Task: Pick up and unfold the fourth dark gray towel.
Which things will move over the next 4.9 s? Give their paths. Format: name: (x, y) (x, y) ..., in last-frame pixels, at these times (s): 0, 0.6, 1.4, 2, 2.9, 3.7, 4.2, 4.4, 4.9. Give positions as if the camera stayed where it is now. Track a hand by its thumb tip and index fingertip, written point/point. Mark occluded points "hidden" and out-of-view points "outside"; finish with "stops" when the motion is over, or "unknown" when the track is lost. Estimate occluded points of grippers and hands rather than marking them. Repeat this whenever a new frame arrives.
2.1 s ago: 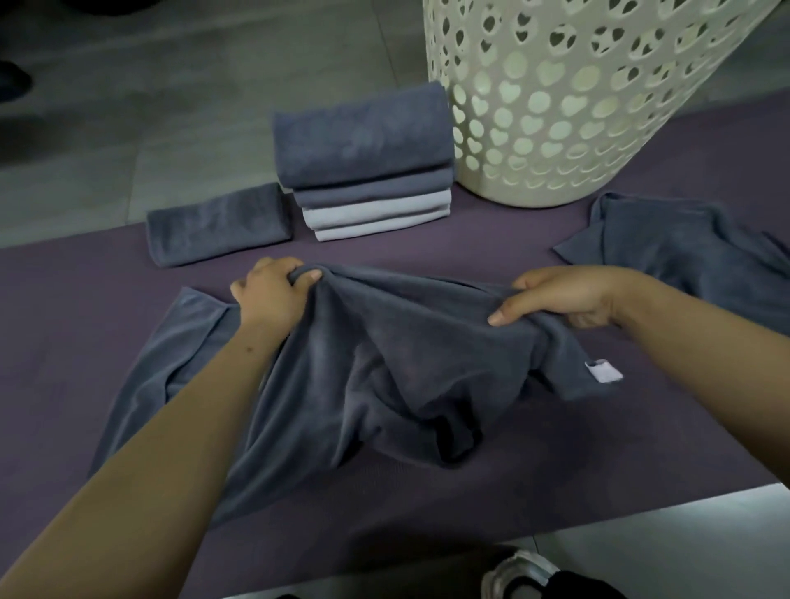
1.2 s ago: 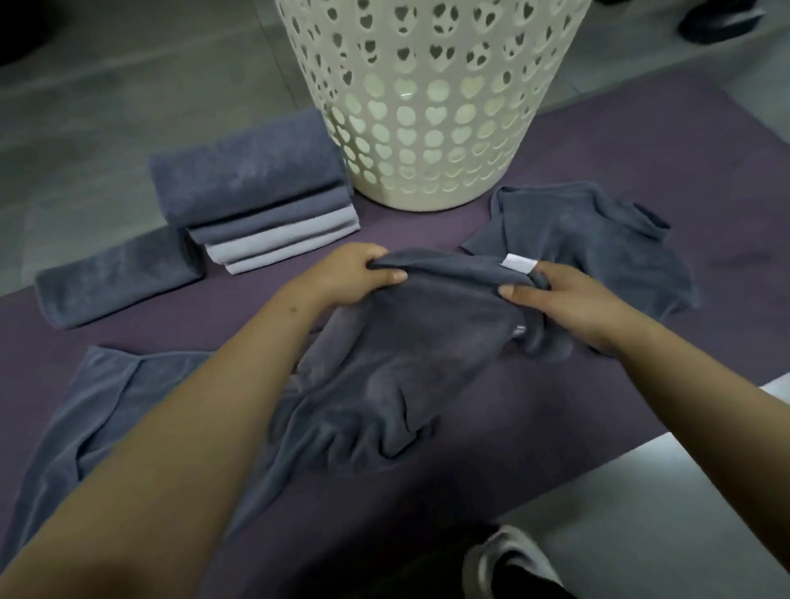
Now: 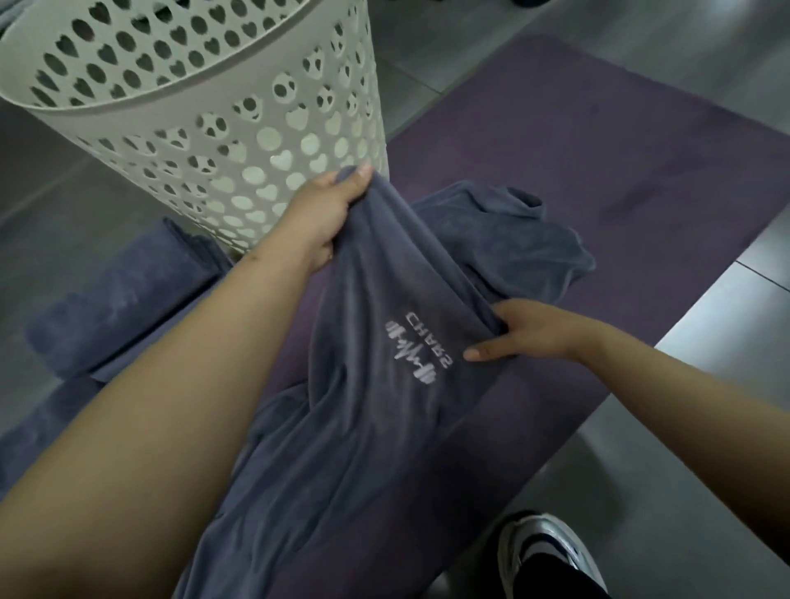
dark gray towel with white logo: (346, 414) (425, 380) (407, 420) (252, 527) outside (217, 595) (212, 585) (215, 576) (211, 556)
left hand: (373, 165)/(380, 177) (427, 98)/(424, 108) (485, 225)/(498, 252) (195, 501)/(197, 509) outside outside outside outside outside
right hand: (462, 359)/(457, 345) (613, 235)/(634, 267) (497, 262)/(486, 270) (232, 450)/(211, 448) outside outside outside (74, 572)/(55, 555) (72, 494)/(71, 494)

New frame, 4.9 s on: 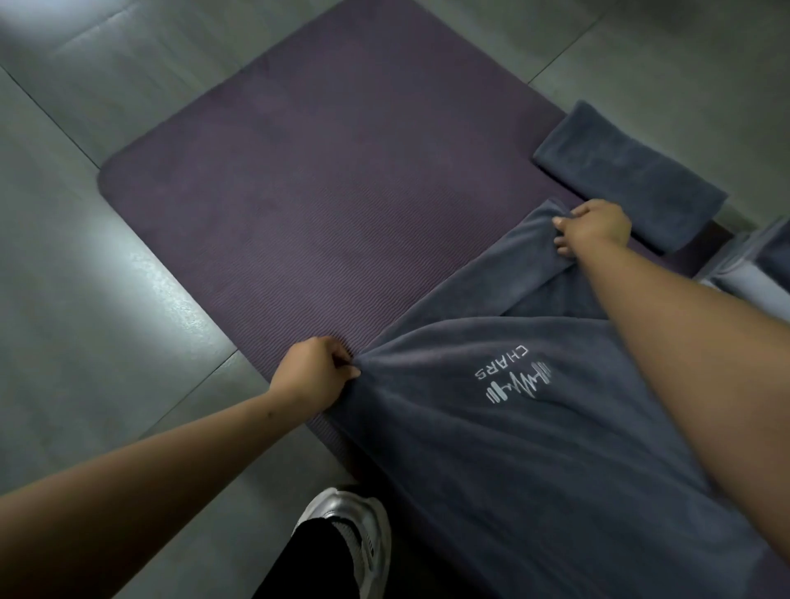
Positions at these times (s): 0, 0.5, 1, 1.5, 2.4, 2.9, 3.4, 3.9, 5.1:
dark gray towel with white logo: (562, 426) (553, 428) (569, 442) (570, 449) (578, 423) (569, 427) (579, 432) (562, 430) (567, 428)
left hand: (354, 363)/(349, 362) (369, 351)/(361, 329) (497, 339)/(491, 315) (545, 356)/(520, 369) (538, 202)/(537, 215) (524, 208)/(512, 209) (599, 297)/(596, 248) (601, 266)/(589, 246) (646, 364)/(651, 321)
right hand: (557, 217)/(562, 219) (536, 270)/(539, 244) (542, 364)/(553, 358) (585, 406)/(600, 407) (672, 341)/(676, 348) (680, 351)/(700, 356) (763, 413)/(789, 455) outside (709, 417)/(722, 384)

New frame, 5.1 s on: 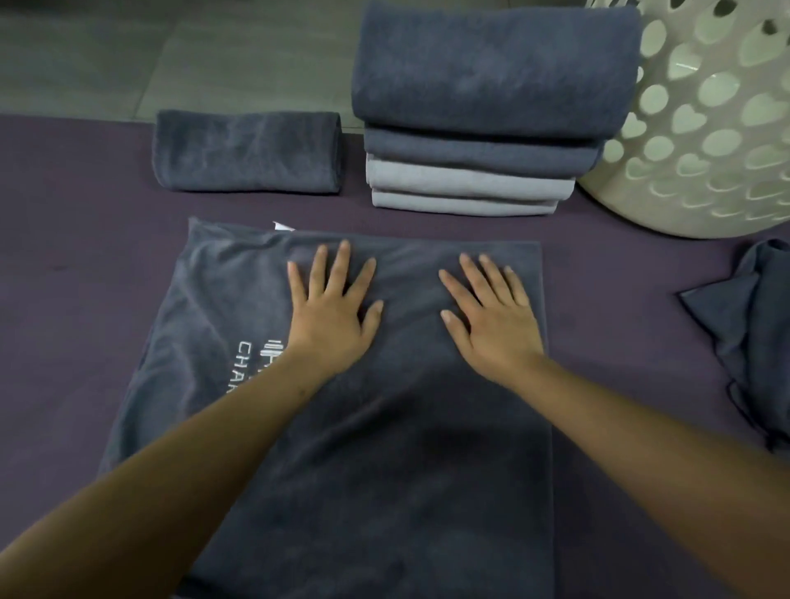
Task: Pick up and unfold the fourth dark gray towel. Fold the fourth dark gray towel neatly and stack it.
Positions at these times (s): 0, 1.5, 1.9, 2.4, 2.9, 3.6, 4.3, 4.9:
dark gray towel with white logo: (358, 408) (356, 413) (345, 413) (341, 406) (419, 450) (441, 420) stops
left hand: (375, 300)/(365, 257) (173, 558)/(155, 518) (61, 565)/(67, 558) (102, 551)/(83, 570) outside outside/(362, 528) outside/(325, 546) outside/(397, 511)
right hand: (450, 305)/(452, 266) outside/(473, 506) outside/(474, 508) outside/(443, 506) (518, 482)/(483, 488) (521, 578)/(541, 570) (518, 591)/outside (504, 593)/(510, 509)

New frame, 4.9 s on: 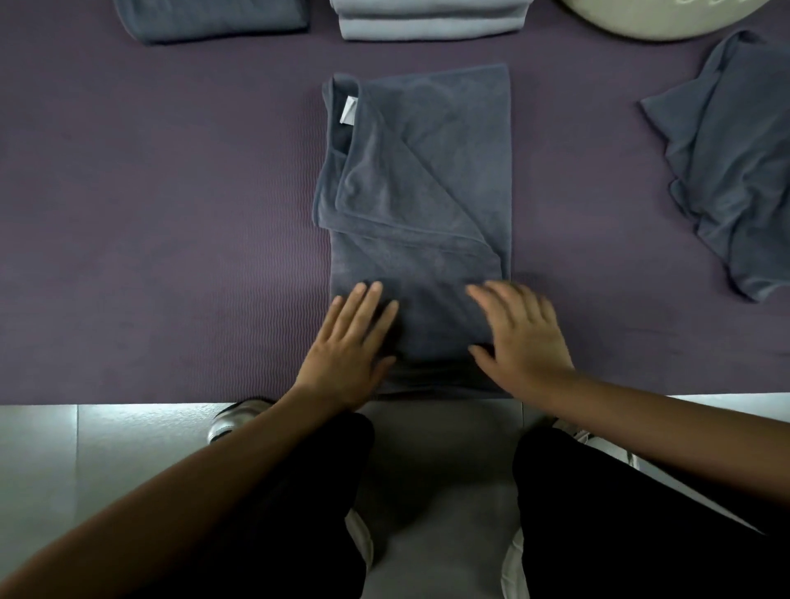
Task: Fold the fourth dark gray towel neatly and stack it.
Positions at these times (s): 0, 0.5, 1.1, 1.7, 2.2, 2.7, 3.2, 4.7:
left hand: (391, 357)/(387, 301) (407, 352)/(405, 279) (353, 188)/(327, 179) (362, 92)/(365, 71) (352, 67)/(343, 76) (348, 75)/(348, 60) (395, 173)/(382, 126) (404, 358)/(399, 302)
right hand: (469, 344)/(473, 287) (453, 356)/(449, 288) (443, 247)/(432, 197) (451, 98)/(467, 106) (498, 74)/(501, 72) (501, 86)/(499, 92) (436, 186)/(443, 140) (463, 354)/(480, 287)

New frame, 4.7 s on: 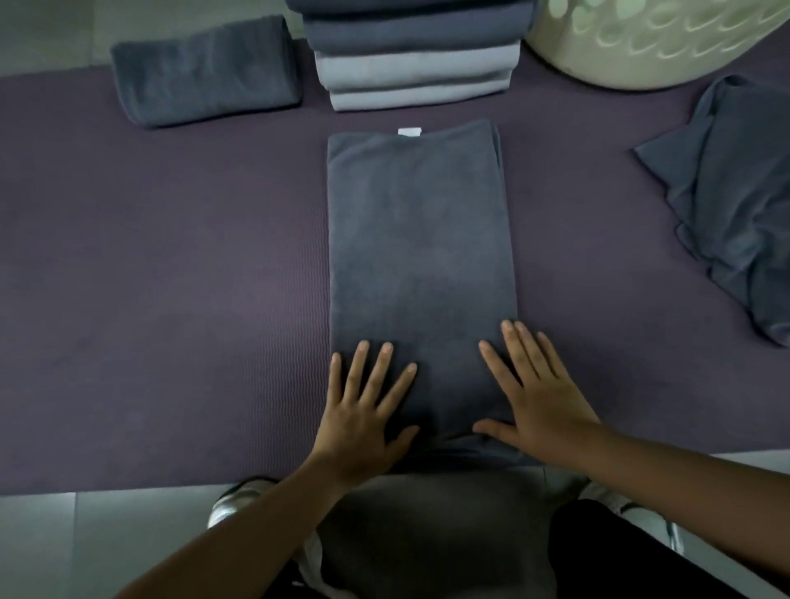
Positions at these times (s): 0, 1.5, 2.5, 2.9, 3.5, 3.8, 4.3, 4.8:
dark gray towel with white logo: (422, 287) (419, 212) (417, 203) (420, 204) (417, 200) (418, 198) (415, 197) (432, 244)
left hand: (413, 425)/(404, 364) (345, 170)/(324, 196) (406, 199)/(390, 158) (417, 176)/(409, 128) (393, 249)/(377, 202) (411, 266)/(406, 223) (419, 284)/(418, 233) (427, 288)/(433, 285)
right hand: (475, 420)/(487, 344) (473, 169)/(490, 166) (466, 211)/(478, 167) (449, 178)/(454, 127) (444, 252)/(448, 210) (449, 264)/(443, 224) (448, 261)/(442, 245) (460, 287)/(450, 263)

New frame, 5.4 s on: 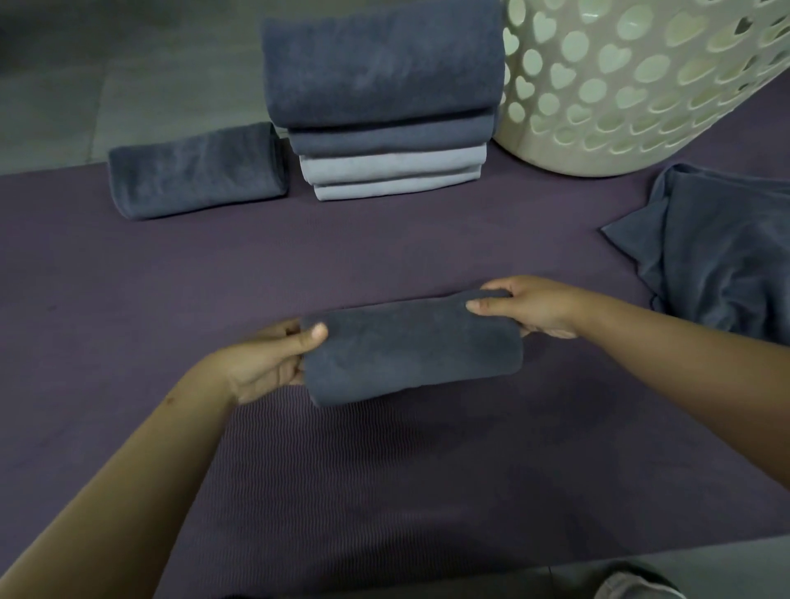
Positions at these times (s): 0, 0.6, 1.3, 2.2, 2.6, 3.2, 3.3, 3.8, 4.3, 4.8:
dark gray towel with white logo: (413, 348) (398, 352) (403, 354) (245, 273) (135, 144) (175, 144) (170, 140) (155, 140) stops
left hand: (343, 328)/(348, 330) (324, 342)/(314, 354) (435, 347)/(421, 311) (185, 261)/(184, 266) (78, 128)/(79, 144) (126, 137)/(95, 150) (120, 119)/(72, 91) (198, 143)/(180, 108) (315, 209)/(310, 176) (520, 265)/(518, 221)
right hand: (465, 305)/(462, 308) (458, 287)/(478, 291) (458, 303)/(483, 304) (307, 230)/(338, 245) (181, 133)/(221, 117) (232, 114)/(268, 131) (234, 113)/(270, 129) (227, 132)/(257, 133) (334, 206)/(335, 204) (554, 249)/(549, 251)

